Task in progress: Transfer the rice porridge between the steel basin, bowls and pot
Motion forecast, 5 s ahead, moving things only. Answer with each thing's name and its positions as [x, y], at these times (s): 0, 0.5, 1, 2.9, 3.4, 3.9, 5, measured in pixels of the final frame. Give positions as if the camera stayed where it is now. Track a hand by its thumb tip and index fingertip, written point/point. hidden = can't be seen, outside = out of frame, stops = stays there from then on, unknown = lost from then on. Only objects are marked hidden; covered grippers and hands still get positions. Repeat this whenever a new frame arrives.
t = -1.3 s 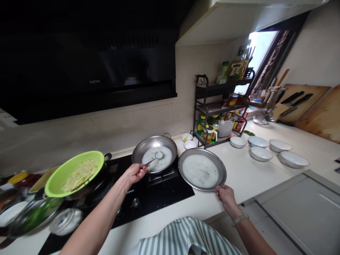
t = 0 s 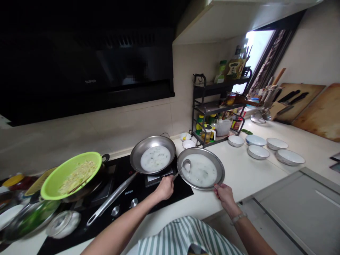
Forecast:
steel ladle: [182, 169] [170, 155] [143, 159] [182, 165] [165, 154] hidden [161, 159]
left hand: [174, 185]/[175, 184] [161, 170]/[162, 169] [141, 167]/[138, 165] [173, 180]/[176, 181] [159, 167]/[159, 166] unknown

